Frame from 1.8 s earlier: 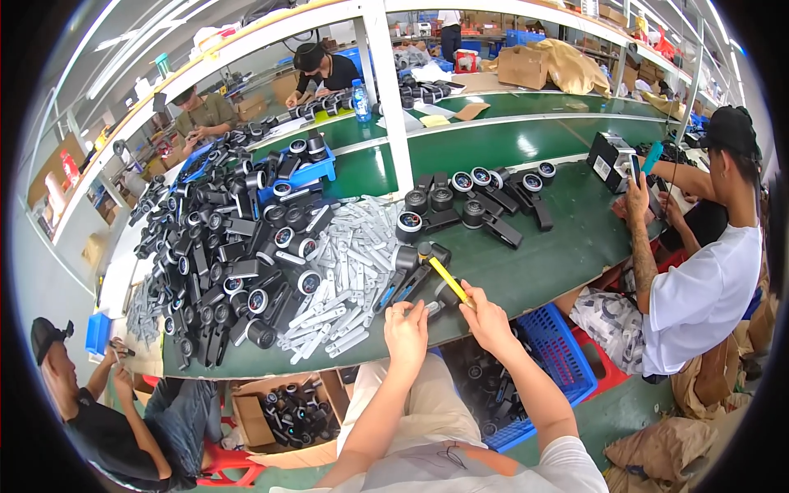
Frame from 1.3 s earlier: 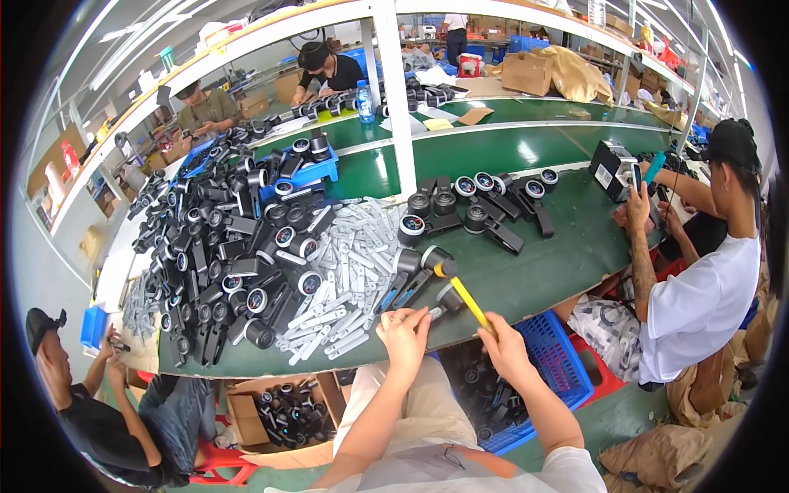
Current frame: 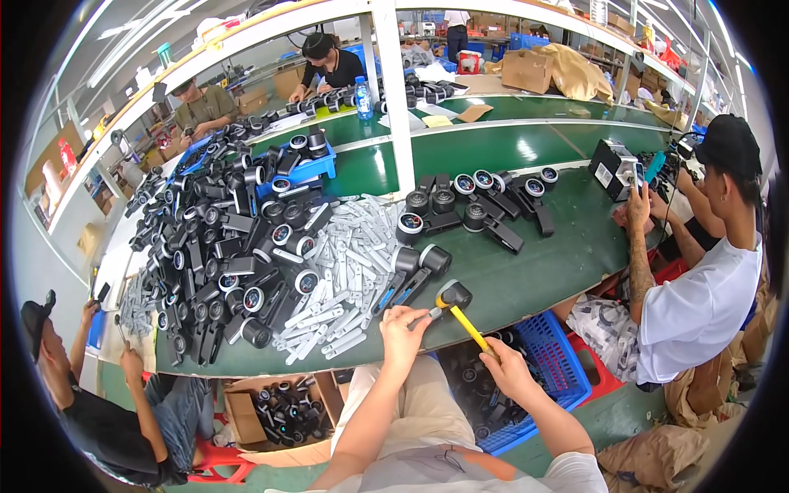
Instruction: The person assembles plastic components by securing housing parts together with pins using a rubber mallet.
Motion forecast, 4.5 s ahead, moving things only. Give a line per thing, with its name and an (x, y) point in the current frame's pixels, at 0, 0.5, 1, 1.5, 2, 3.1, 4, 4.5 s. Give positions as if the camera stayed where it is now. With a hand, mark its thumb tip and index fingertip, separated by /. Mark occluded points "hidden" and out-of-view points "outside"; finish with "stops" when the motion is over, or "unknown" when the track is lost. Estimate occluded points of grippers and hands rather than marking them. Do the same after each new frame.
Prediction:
yellow-handled rubber mallet: hidden (467, 322) (465, 324) (460, 332) (452, 344) (452, 345) (486, 312) (476, 319)
black handheld fan housing: (438, 309) (437, 309) (438, 310) (435, 315) (436, 316) (436, 314) (379, 307) hidden
left hand: (428, 320)/(425, 311) (427, 320)/(424, 312) (429, 320)/(426, 314) (417, 338)/(406, 323) (418, 337)/(409, 325) (417, 337)/(409, 324) (360, 336)/(347, 323) (221, 248)/(214, 239)

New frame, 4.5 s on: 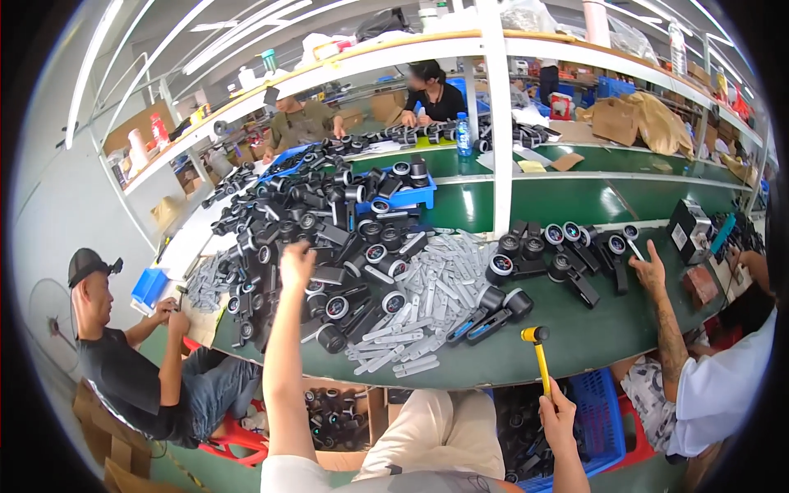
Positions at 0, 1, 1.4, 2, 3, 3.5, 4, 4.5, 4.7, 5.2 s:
yellow-handled rubber mallet: (542, 365) (531, 371) (539, 376) (537, 381) (528, 366) (533, 360) (523, 365) (511, 381) (509, 380) (491, 385)
black handheld fan housing: (502, 316) (502, 316) (506, 338) (503, 349) stops
left hand: (311, 252)/(306, 242) (482, 314)/(482, 295) (491, 355)/(485, 339) (485, 350)/(488, 338) (488, 353)/(487, 345) (488, 352)/(488, 344) (490, 352)/(488, 342) (488, 367)/(483, 354) (487, 369)/(482, 352) (481, 369)/(466, 336)
right hand: (543, 398)/(548, 377) (530, 407)/(540, 384) (537, 415)/(547, 391) (535, 420)/(545, 396) (532, 402)/(541, 378) (533, 399)/(540, 376) (532, 402)/(539, 377) (522, 413)/(528, 390) (520, 412)/(525, 390) (507, 419)/(511, 396)

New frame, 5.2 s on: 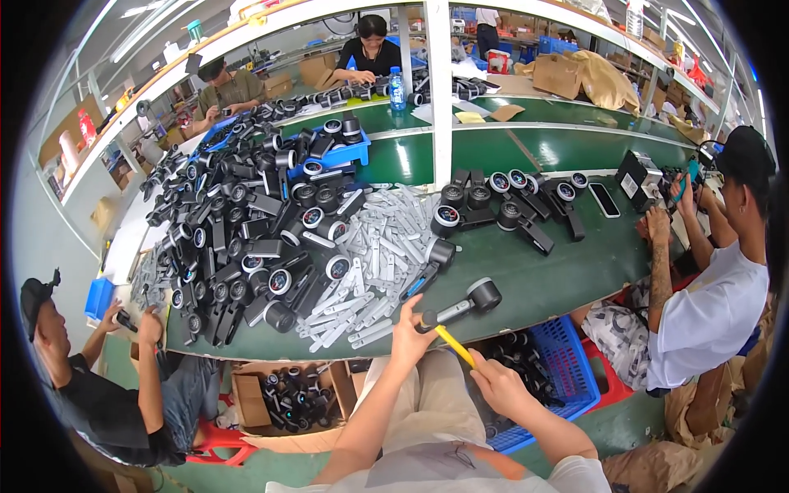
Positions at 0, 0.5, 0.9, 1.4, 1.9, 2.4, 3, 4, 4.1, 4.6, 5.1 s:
yellow-handled rubber mallet: (454, 344) (447, 351) (464, 342) (497, 326) (502, 315) (480, 334) (483, 334) (491, 343) (492, 342) (477, 344) (475, 331)
black handheld fan housing: (460, 307) (459, 307) (459, 308) (460, 308) (328, 227) hidden hidden hidden hidden hidden hidden
black handheld fan housing: (430, 267) (430, 267) (430, 267) (430, 267) (430, 267) (430, 267) (430, 267) (450, 306) stops
gray plastic cover strip: (450, 312) (447, 313) (447, 315) (446, 315) (317, 239) hidden hidden hidden hidden hidden hidden
gray plastic cover strip: hidden hidden hidden hidden hidden hidden (385, 247) (436, 304) (437, 305) (438, 312) (435, 312)
left hand: (439, 327)/(418, 295) (441, 329)/(416, 297) (441, 330)/(418, 300) (441, 327)/(434, 302) (316, 258)/(300, 245) (360, 267)/(359, 259) (395, 253)/(385, 254) (434, 307)/(439, 296) (435, 308)/(440, 299) (436, 316)/(440, 307) (436, 313)/(435, 306)
right hand: (477, 377)/(476, 352) (471, 380)/(468, 357) (480, 377)/(482, 351) (505, 364)/(510, 339) (509, 353)/(510, 329) (492, 369)/(492, 346) (491, 371)/(494, 349) (496, 380)/(501, 357) (497, 381)/(502, 356) (486, 380)/(491, 356) (491, 363)/(497, 337)

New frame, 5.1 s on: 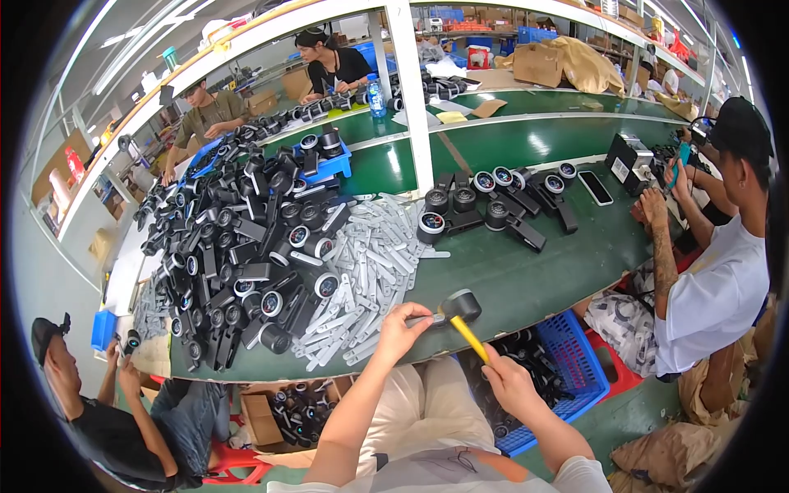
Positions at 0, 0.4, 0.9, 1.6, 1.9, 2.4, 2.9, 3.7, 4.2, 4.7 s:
yellow-handled rubber mallet: (470, 338) (476, 331) (474, 327) (478, 335) (473, 343) (460, 347) (450, 352) (486, 332) (495, 308) (478, 295)
black handheld fan housing: (443, 316) (444, 314) (445, 313) (457, 311) (457, 311) (459, 308) (458, 310) (457, 314) (451, 311) (176, 249)
gray plastic cover strip: (429, 320) (430, 318) (431, 318) (440, 323) (441, 321) (448, 316) (448, 316) (444, 322) (443, 314) hidden
left hand: (430, 321)/(428, 315) (430, 320)/(430, 314) (430, 318)/(429, 312) (440, 332)/(431, 319) (441, 332)/(432, 318) (439, 334)/(432, 318) (439, 332)/(432, 316) (439, 336)/(433, 321) (440, 327)/(440, 305) (184, 267)/(169, 252)
right hand: (489, 369)/(493, 341) (490, 367)/(491, 342) (493, 358)/(492, 333) (494, 371)/(495, 345) (490, 371)/(489, 348) (485, 374)/(484, 350) (475, 382)/(472, 358) (503, 366)/(506, 341) (504, 342)/(500, 319) (484, 330)/(482, 308)

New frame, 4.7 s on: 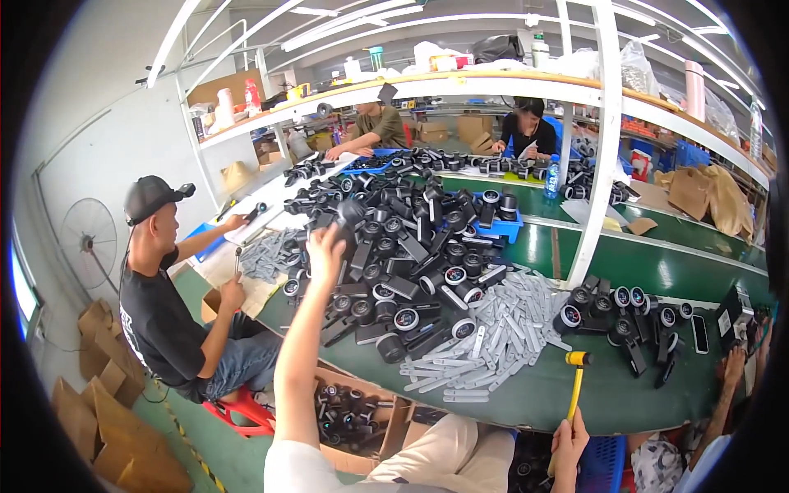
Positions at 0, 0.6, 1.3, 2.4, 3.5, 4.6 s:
yellow-handled rubber mallet: (576, 391) (592, 379) (601, 386) stops
left hand: (341, 244)/(334, 225) (513, 273)/(514, 265) (537, 264)/(529, 260) (536, 309)/(532, 306) (546, 299)/(545, 292) (542, 286)/(541, 285)
right hand: (564, 422)/(572, 403) (581, 409)/(593, 391) (584, 416)/(595, 398) (585, 407)/(595, 391) stops

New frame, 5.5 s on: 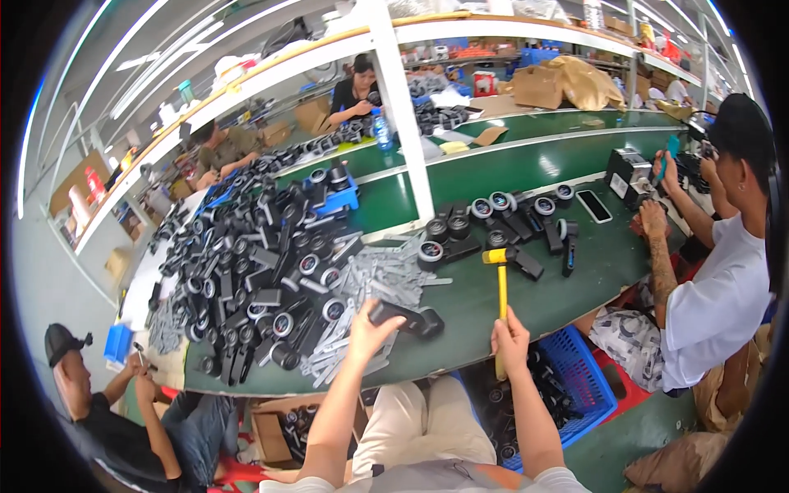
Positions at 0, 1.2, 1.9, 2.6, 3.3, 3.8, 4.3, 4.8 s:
yellow-handled rubber mallet: (503, 291) (440, 316) (435, 320) (473, 351) (457, 366) (445, 372) (447, 372) (452, 370)
black handheld fan housing: (407, 319) (404, 356) (416, 364) (419, 362) (414, 357) (415, 362) (414, 363) (421, 358)
gray plastic cover strip: hidden (355, 374) (393, 371) (406, 361) (400, 357) (405, 364) (405, 363) (412, 362)
left hand: (398, 316)/(377, 299) (349, 358)/(349, 360) (397, 373)/(388, 359) (409, 361)/(406, 356) (398, 354)/(396, 350) (406, 368)/(405, 360) (408, 366)/(403, 362) (416, 367)/(409, 356)
right hand: (496, 322)/(502, 302) (421, 368)/(455, 315) (424, 354)/(445, 319) (466, 390)/(482, 366) (458, 407)/(467, 382) (456, 410)/(459, 384) (461, 410)/(461, 384) (468, 410)/(469, 383)

